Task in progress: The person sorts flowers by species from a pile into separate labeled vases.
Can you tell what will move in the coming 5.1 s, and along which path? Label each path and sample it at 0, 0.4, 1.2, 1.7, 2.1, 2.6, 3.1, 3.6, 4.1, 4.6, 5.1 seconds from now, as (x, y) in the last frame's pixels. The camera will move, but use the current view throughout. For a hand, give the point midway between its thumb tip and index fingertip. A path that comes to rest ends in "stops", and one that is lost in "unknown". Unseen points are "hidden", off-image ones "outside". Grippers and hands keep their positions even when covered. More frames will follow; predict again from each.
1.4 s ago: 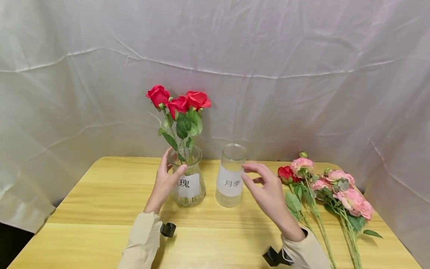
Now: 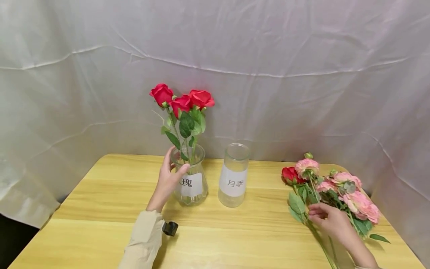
large open red rose: (300, 204) (302, 205) (297, 207) (295, 208) (299, 207) (300, 197) (307, 185) (311, 178) (302, 179) (285, 172) (253, 138)

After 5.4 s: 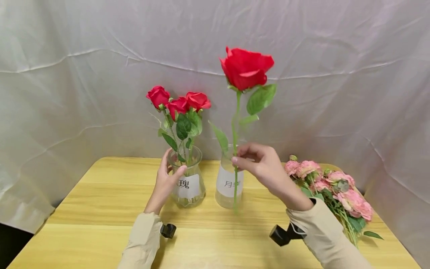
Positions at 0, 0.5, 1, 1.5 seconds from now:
large open red rose: (237, 114) (220, 79) (202, 64) hidden
right hand: (235, 160) (215, 131) (199, 107) unknown

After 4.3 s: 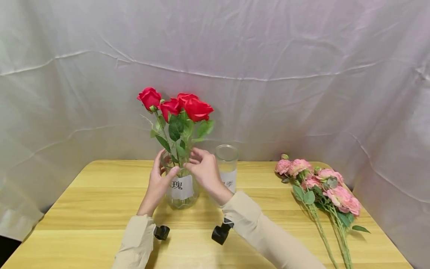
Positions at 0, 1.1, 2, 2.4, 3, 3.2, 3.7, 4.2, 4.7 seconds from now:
left hand: (172, 157) (172, 157) (206, 160) (220, 154) (224, 152) stops
right hand: (188, 157) (216, 184) (286, 177) (307, 182) (317, 190) (317, 192) (319, 204) (318, 212) (316, 217)

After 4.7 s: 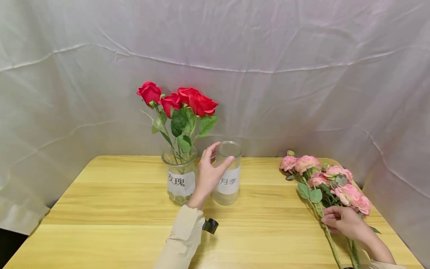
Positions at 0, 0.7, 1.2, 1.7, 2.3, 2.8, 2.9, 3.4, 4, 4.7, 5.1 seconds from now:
pink rose sprig with bud: (310, 189) (310, 179) (313, 164) (307, 120) (289, 58) (275, 49) (268, 51) (255, 64) (244, 79) (243, 99) (231, 127)
right hand: (323, 217) (323, 209) (316, 199) (299, 168) (278, 114) (264, 97) (259, 99) (248, 106) (244, 119) (243, 135) (243, 144)

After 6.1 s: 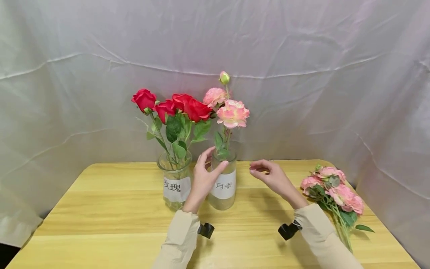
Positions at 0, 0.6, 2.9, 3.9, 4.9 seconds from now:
pink rose sprig with clustered blooms: (338, 197) (338, 197) hidden (334, 170) (284, 137)
right hand: (252, 169) (295, 188) unknown

